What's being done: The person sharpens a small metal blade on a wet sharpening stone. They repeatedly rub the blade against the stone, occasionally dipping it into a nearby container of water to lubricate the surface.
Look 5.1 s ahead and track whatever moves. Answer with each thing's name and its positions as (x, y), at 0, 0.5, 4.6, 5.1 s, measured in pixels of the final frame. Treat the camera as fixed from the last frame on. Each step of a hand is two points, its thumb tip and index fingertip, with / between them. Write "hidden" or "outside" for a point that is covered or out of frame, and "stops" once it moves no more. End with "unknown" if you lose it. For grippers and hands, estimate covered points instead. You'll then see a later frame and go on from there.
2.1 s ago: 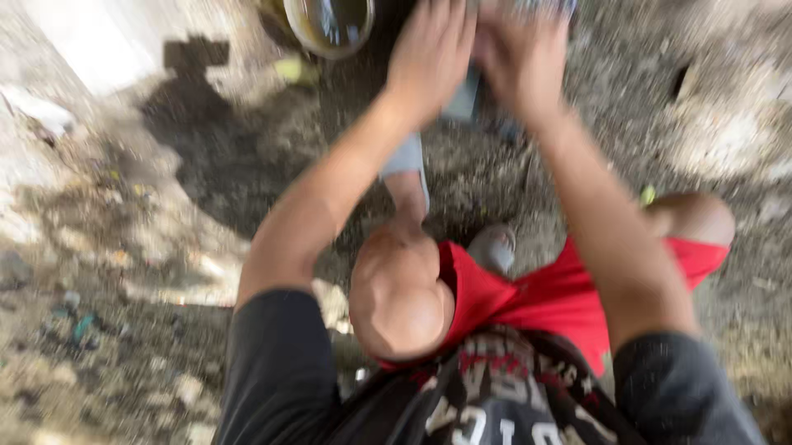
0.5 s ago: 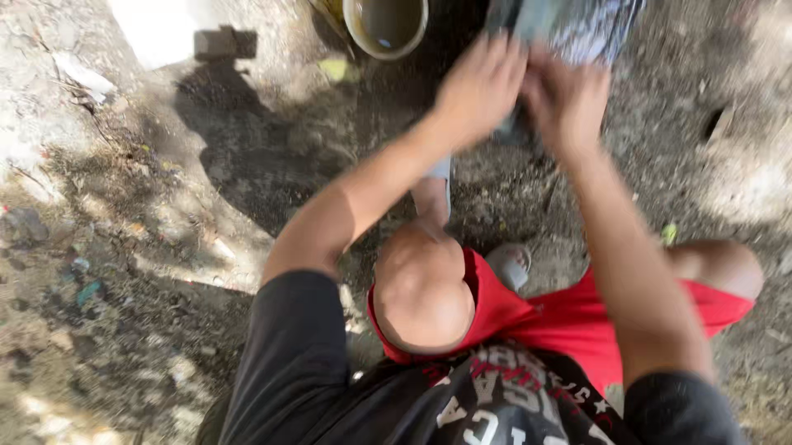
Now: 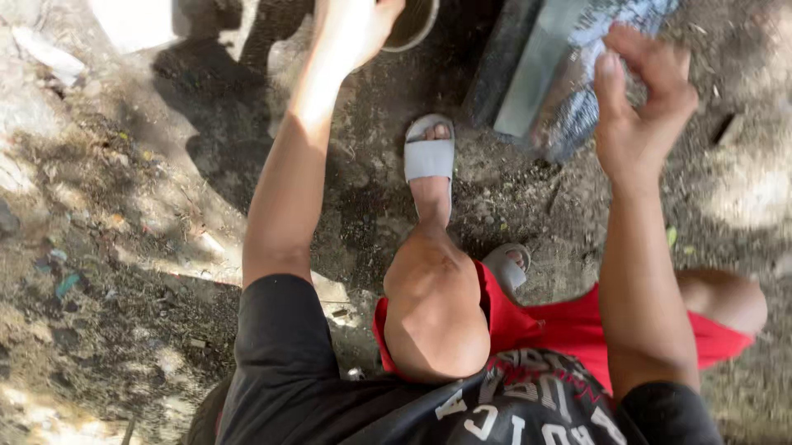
right hand: (604, 57)/(606, 40) (609, 82)/(611, 70) (517, 124)/(531, 82) unknown

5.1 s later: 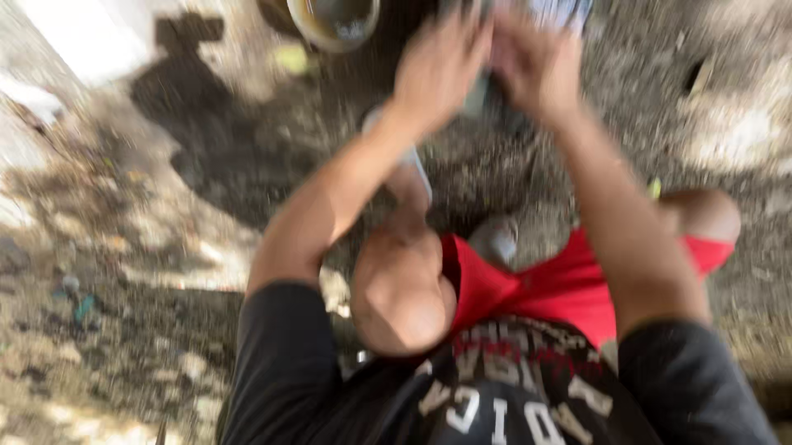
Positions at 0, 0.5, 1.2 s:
left hand: (467, 66)/(479, 32) (460, 45)/(474, 16) (473, 72)/(489, 38)

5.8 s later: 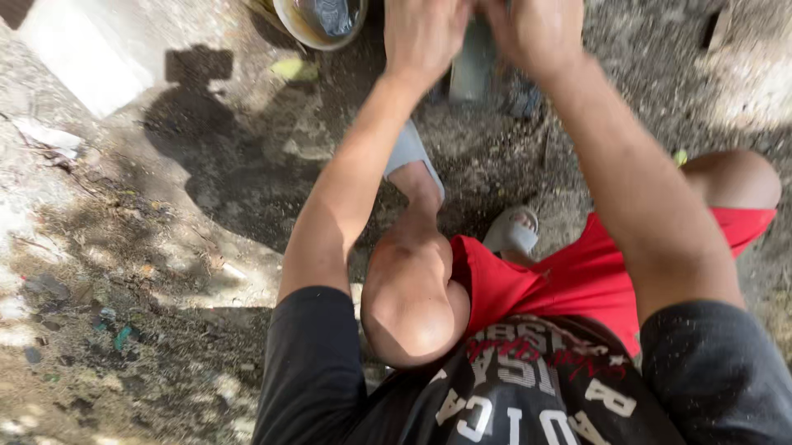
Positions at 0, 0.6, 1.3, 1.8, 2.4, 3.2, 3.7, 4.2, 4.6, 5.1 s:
small metal blade in dark holder: hidden (474, 91) outside hidden hidden (481, 92) (495, 27) outside (392, 42) (394, 99)
left hand: (470, 34)/(472, 5) (463, 84)/(469, 48) (453, 39)/(459, 2) (469, 49)/(472, 16) (477, 61)/(483, 33) (476, 69)/(486, 32) (483, 32)/(493, 6) outside (392, 85)/(411, 64) (390, 125)/(363, 84)
right hand: (480, 12)/(491, 5) (463, 87)/(472, 42) (463, 24)/outside (467, 33)/(473, 12) (477, 65)/(481, 45) (474, 67)/(479, 40) (483, 24)/(490, 13) outside (413, 92)/(423, 35) (414, 108)/(405, 83)

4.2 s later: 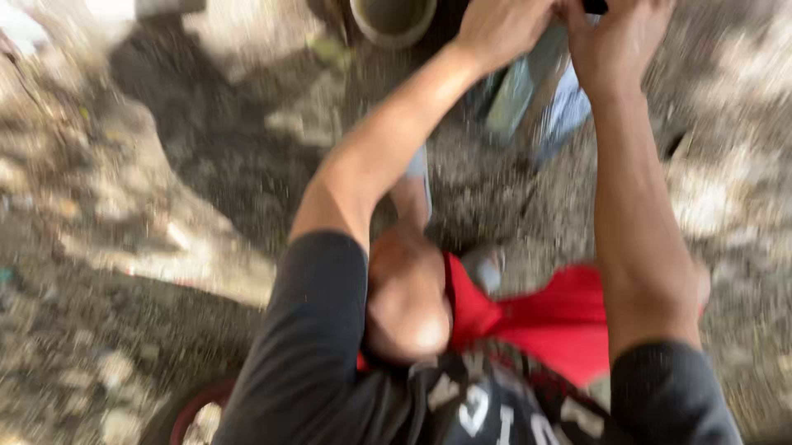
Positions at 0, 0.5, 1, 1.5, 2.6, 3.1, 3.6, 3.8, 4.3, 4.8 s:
small metal blade in dark holder: (589, 6) (457, 58) (441, 109) (449, 109) (419, 114) (415, 112) (411, 109) (418, 104) (410, 114) (393, 120)
left hand: (552, 14)/outside (438, 96)/(461, 84) (429, 131)/(415, 85) (436, 131)/(422, 104) (440, 121)/(414, 91) (439, 114)/(419, 91) (428, 117)/(403, 82) (419, 115)/(401, 80) (385, 111)/(388, 98) (395, 114)/(384, 107)
right hand: (561, 15)/outside (467, 107)/(491, 62) (457, 123)/(457, 98) (506, 96)/(474, 101) unknown

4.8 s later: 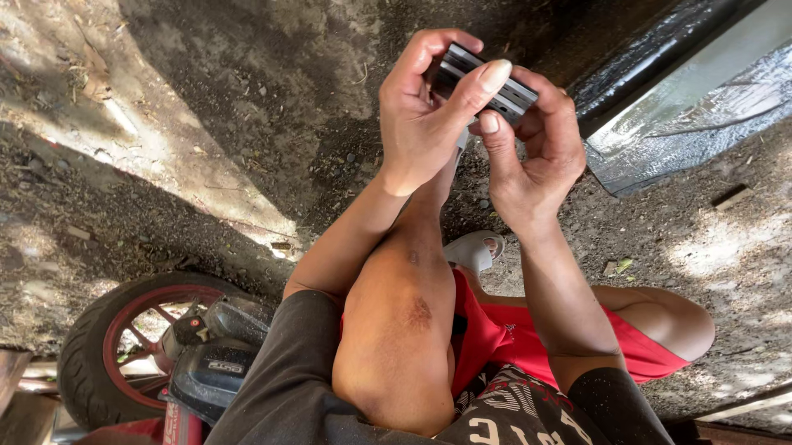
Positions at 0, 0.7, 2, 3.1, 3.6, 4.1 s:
small metal blade in dark holder: (485, 84) (560, 94) (620, 116) (644, 101) (652, 92) (660, 83)
left hand: (494, 78)/(476, 55) (563, 133)/(573, 71) (566, 114)/(622, 92) (603, 94)/(647, 66) (594, 110)/(611, 82) (611, 99)/(652, 55)
right hand: (484, 115)/(513, 75) (576, 142)/(586, 108) (615, 139)/(658, 122) (641, 135)/(682, 108) unknown

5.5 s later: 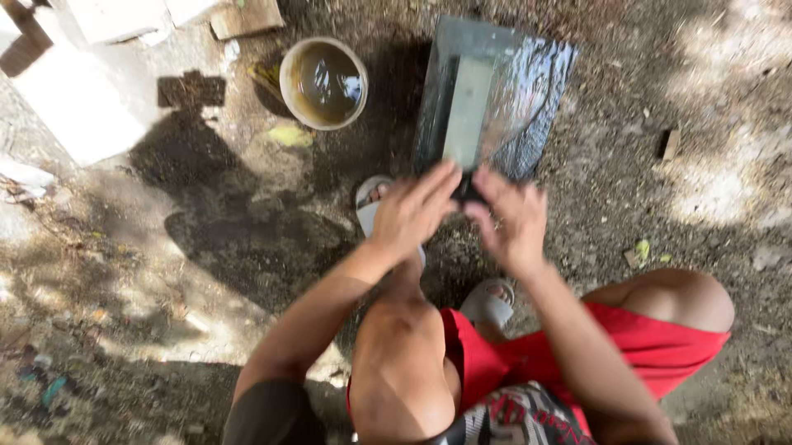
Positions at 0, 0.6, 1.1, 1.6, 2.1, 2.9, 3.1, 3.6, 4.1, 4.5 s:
small metal blade in dark holder: (464, 187) (484, 103) (490, 122) (479, 188) (478, 179) (473, 187) (490, 97) (489, 157) (467, 177) (462, 177)
left hand: (454, 185)/(458, 153) (460, 134)/(461, 110) (472, 152)/(476, 119) (474, 190)/(473, 152) (465, 181)/(472, 148) (466, 182)/(472, 146) (469, 141)/(469, 106) (477, 172)/(482, 134) (454, 168)/(463, 138) (443, 174)/(454, 146)
right hand: (471, 188)/(480, 157) (486, 140)/(496, 111) (497, 153)/(506, 124) (491, 192)/(499, 160) (487, 181)/(495, 151) (483, 185)/(491, 155) (491, 139)/(501, 115) (496, 169)/(505, 144) (474, 172)/(480, 148) (483, 165)/(476, 143)

